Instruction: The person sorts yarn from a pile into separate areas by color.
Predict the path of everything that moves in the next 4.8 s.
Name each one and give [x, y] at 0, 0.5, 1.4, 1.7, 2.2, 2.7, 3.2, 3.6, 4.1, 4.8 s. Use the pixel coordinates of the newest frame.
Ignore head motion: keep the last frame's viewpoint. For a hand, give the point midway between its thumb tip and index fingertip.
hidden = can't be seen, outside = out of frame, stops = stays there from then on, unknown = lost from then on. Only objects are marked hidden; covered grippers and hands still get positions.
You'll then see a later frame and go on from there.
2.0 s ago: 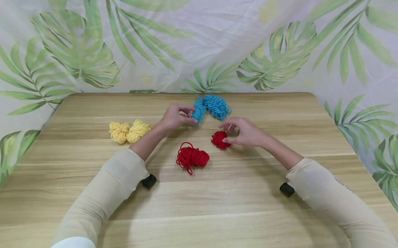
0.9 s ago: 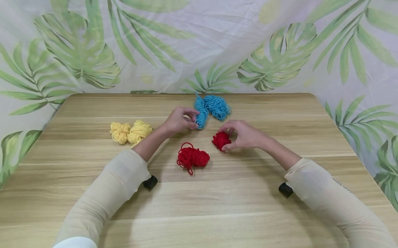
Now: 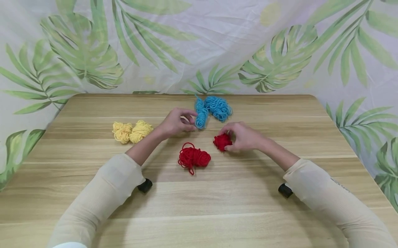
small red yarn ball: [223, 142] [222, 142] [228, 140] [231, 138] [235, 136] [243, 134] [251, 132] [257, 130] [263, 129] [273, 128]
left hand: [189, 122] [188, 126] [188, 133] [186, 135] [181, 138] [185, 138] [189, 144] [190, 148] [192, 151] [192, 155]
right hand: [215, 142] [216, 141] [221, 139] [224, 138] [229, 137] [236, 133] [244, 132] [250, 130] [256, 129] [266, 128]

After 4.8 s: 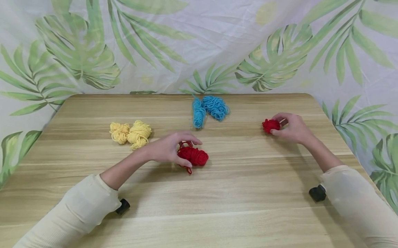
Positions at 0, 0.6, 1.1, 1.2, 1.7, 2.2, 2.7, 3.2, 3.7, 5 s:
small red yarn ball: [271, 126] [280, 126] [285, 126] stops
large red yarn bundle: [193, 156] [193, 156] [194, 155] [194, 155] [196, 154] [199, 153] [203, 151] [209, 147] [215, 143] [231, 137]
left hand: [190, 155] [190, 156] [190, 156] [190, 155] [191, 153] [193, 149] [197, 147] [204, 140] [208, 138] [222, 134]
right hand: [263, 127] [272, 125] [277, 126] stops

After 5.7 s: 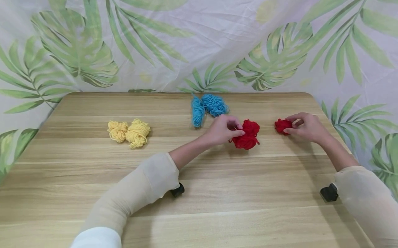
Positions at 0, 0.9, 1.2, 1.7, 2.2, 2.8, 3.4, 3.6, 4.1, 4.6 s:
large red yarn bundle: [246, 135] [257, 135] [262, 134] [266, 132] [270, 130] [274, 130] stops
left hand: [235, 132] [245, 131] [249, 130] [254, 129] [255, 127] [261, 128] [261, 130] [259, 129] [252, 128] [244, 129]

